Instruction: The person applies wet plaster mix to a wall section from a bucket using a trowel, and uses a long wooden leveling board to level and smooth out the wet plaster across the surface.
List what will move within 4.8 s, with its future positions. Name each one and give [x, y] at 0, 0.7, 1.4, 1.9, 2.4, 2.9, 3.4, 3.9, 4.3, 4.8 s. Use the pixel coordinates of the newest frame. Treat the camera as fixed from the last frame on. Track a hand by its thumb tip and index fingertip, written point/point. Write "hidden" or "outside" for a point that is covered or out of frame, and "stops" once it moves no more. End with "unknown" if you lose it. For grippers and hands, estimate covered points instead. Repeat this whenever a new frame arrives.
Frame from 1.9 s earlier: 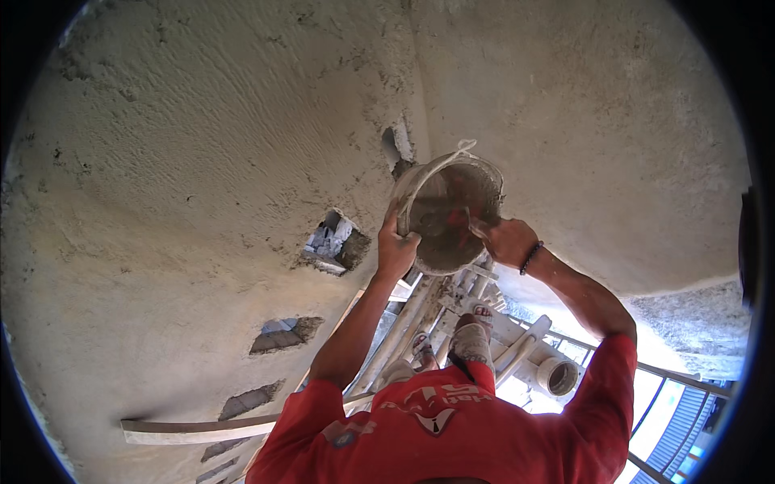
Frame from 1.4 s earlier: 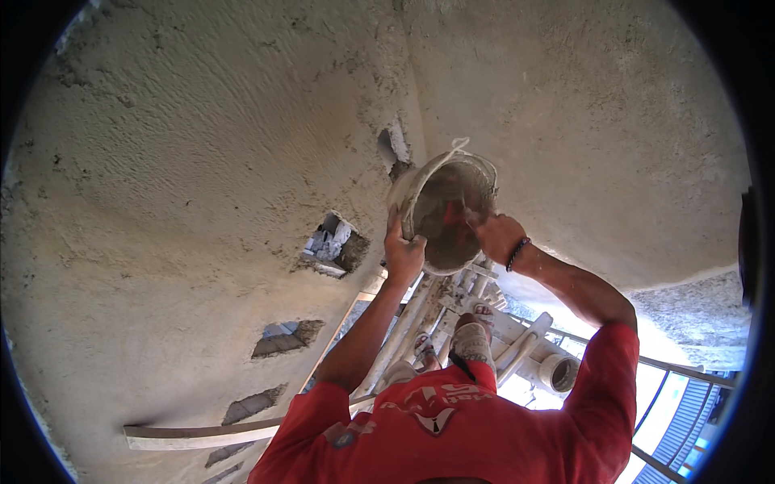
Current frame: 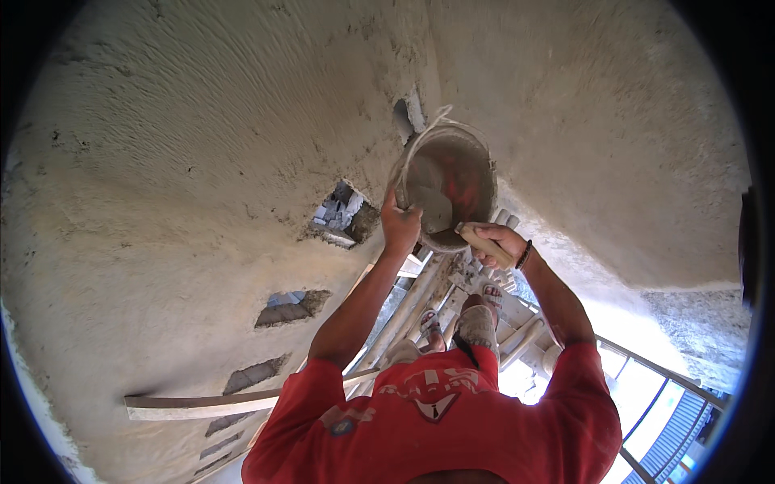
plaster-coated bucket with rope handle: [446, 186] [428, 207] [401, 216] [420, 188] [450, 177] [450, 178] [457, 168] [449, 181] [439, 183] [390, 180]
wooden-handled trowel: [458, 227] [619, 142] [453, 33] [493, 184] [477, 200] [494, 191] [502, 170] [483, 205] [468, 230] [482, 198]
left hand: [420, 208]/[407, 178] [405, 229]/[393, 209] [394, 249]/[380, 230] [404, 221]/[390, 202] [419, 202]/[415, 176] [425, 203]/[411, 169] [431, 204]/[418, 168] [413, 206]/[400, 166] [415, 203]/[395, 172] [379, 212]/[362, 195]
right hand: [481, 229]/[464, 231] [616, 164]/[606, 152] [454, 66]/[465, 54] [518, 210]/[507, 184] [511, 210]/[496, 197] [517, 208]/[505, 191] [510, 190]/[503, 166] [502, 208]/[491, 200] [495, 229]/[473, 238] [519, 207]/[491, 206]

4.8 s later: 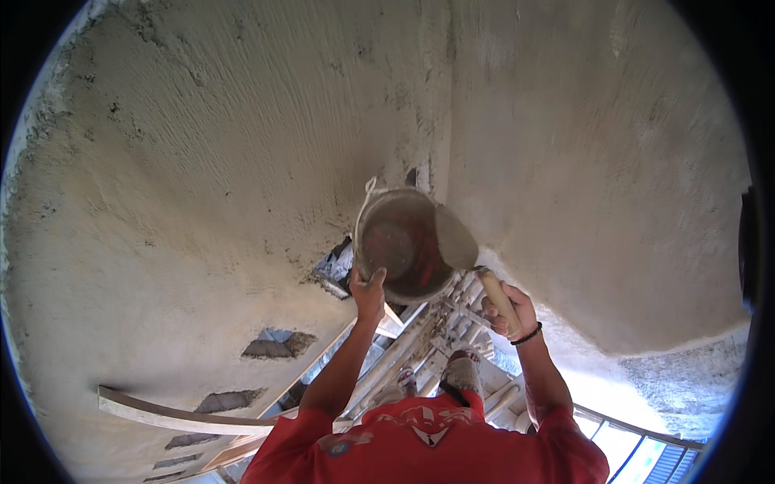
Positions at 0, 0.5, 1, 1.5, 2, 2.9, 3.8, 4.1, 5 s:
plaster-coated bucket with rope handle: [403, 244] [385, 301] [396, 312] [461, 327] [480, 295] [484, 289] [476, 287] stops
wooden-handled trowel: [477, 269] [631, 214] [480, 302] [513, 359] [503, 422] [485, 398] hidden hidden hidden
long wooden leveling board: [216, 423] [216, 423] [216, 423] [216, 423] [216, 423] [216, 423] [216, 423] [216, 423] [197, 421]
left hand: [384, 270]/[370, 253] [367, 329]/[353, 306] [383, 342]/[371, 331] [435, 351]/[430, 340] [460, 315]/[450, 314] [462, 300]/[462, 299] [402, 357]/[393, 355] [280, 395]/[258, 400] [208, 412]/[187, 418]
right hand: [508, 279]/[484, 276] [593, 204]/[613, 202] [476, 317]/[481, 305] [515, 370]/[513, 374] [501, 430]/[501, 436] [477, 403]/[477, 405] [503, 413]/[505, 407] [523, 349]/[519, 341] [480, 334]/[475, 329]

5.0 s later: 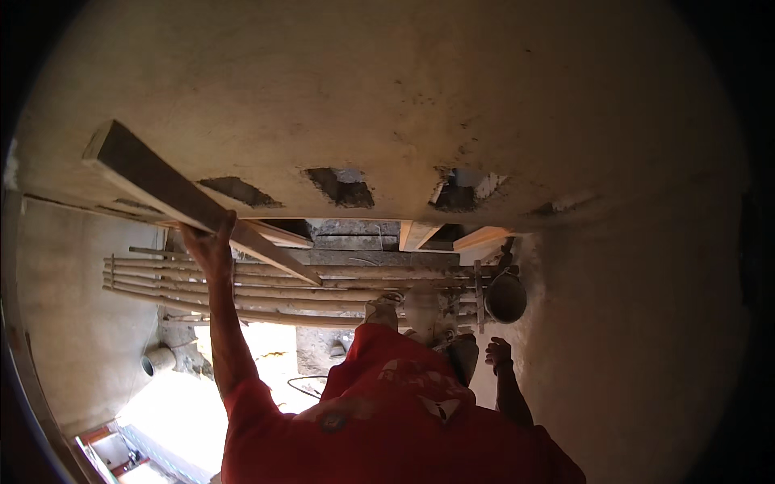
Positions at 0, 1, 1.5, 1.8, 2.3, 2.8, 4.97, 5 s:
long wooden leveling board: [212, 219] [395, 216] [427, 159] [428, 153] [447, 128] [451, 94] [416, 54] [423, 51]
left hand: [231, 212]/[199, 200] [198, 198]/[208, 177] [214, 141]/[225, 134] [213, 139]/[220, 131] [188, 120]/[196, 115] [167, 106]/[176, 101] [132, 128]/[127, 123] [128, 130]/[123, 125]
right hand: [488, 343]/[488, 334] [510, 235]/[504, 232] [537, 185]/[530, 183] [548, 182]/[540, 176] [580, 166]/[570, 156] [611, 144]/[598, 139] [650, 123]/[631, 109] [652, 121]/[633, 106]

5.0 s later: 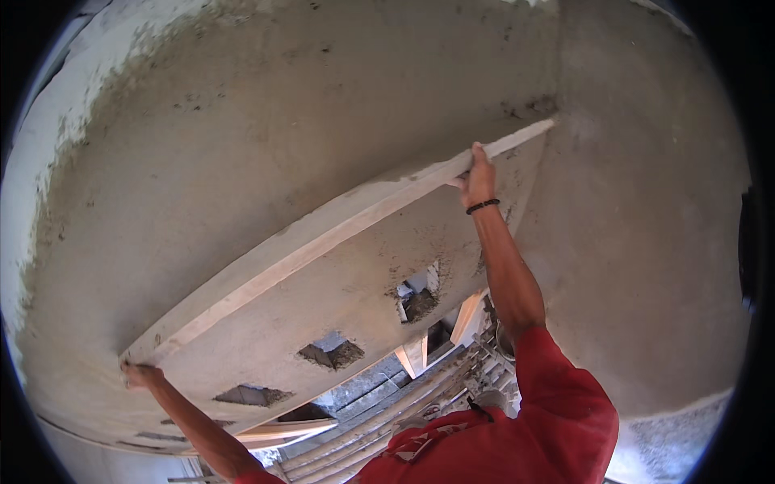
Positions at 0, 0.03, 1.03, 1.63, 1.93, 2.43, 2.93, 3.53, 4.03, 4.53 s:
long wooden leveling board: [322, 230] [324, 226] [308, 205] [261, 160] [333, 237] [424, 357] [483, 331] [503, 294] [391, 334] [341, 308]
left hand: [135, 360]/[127, 356] [131, 361]/[124, 357] [131, 367]/[122, 362] [102, 373]/[100, 369] [112, 404]/[111, 399] [150, 413]/[149, 404] [125, 259]/[123, 239] [490, 109]/[463, 79] [151, 368]/[146, 365] [164, 366]/[159, 373]
right hand: [478, 144]/[464, 146] [477, 141]/[463, 144] [470, 107]/[458, 111] [412, 58]/[397, 70] [452, 168]/[437, 168] [501, 318]/[491, 320] [514, 332]/[505, 334] [512, 337]/[506, 335] [501, 298]/[492, 298] [476, 245]/[471, 246]

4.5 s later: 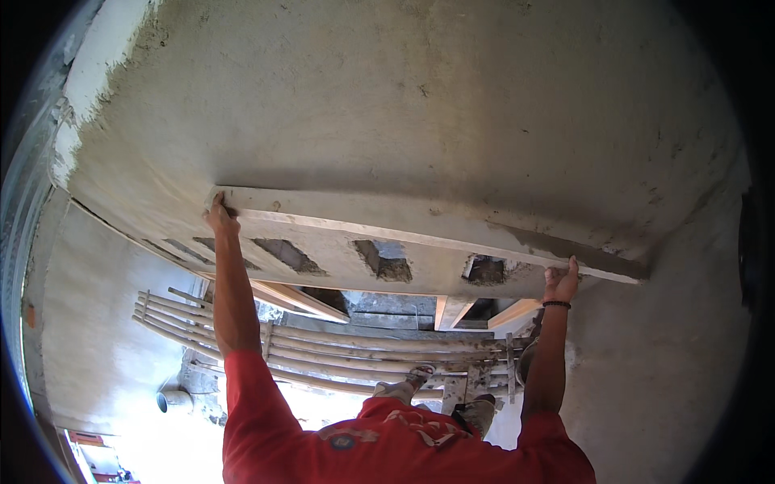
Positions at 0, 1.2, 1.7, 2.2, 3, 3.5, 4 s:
long wooden leveling board: [418, 226] [446, 221] [455, 211] [420, 209] [488, 164] [498, 127] [480, 129]
left hand: [220, 191]/[212, 196] [206, 197]/[207, 193] [208, 198]/[209, 193] [216, 202]/[216, 195] [195, 188]/[198, 179] [189, 185]/[191, 177] [175, 172]/[180, 163]
right hand: [573, 257]/[568, 255] [571, 242]/[557, 234] [590, 231]/[574, 226] [597, 233]/[588, 226] [639, 189]/[627, 186] [664, 149]/[647, 146] [654, 156]/[639, 155]

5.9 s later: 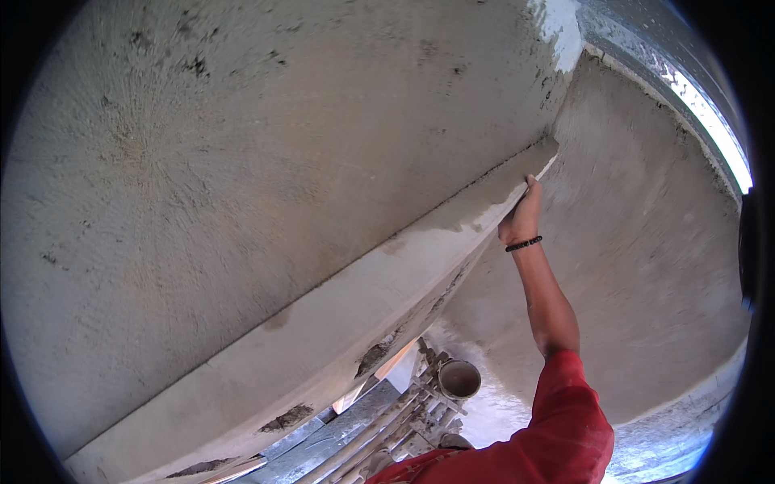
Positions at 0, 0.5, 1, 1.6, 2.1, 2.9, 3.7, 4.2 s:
long wooden leveling board: [357, 302] [372, 321] [338, 272] [294, 139] [307, 196] [345, 322] [349, 363] [345, 331]
right hand: [529, 176]/[510, 168] [532, 178]/[510, 170] [528, 173]/[510, 170] [562, 84]/[534, 87] [533, 135]/[510, 141] [463, 256]/[449, 259] [436, 303]/[425, 302] [473, 252]/[459, 255]

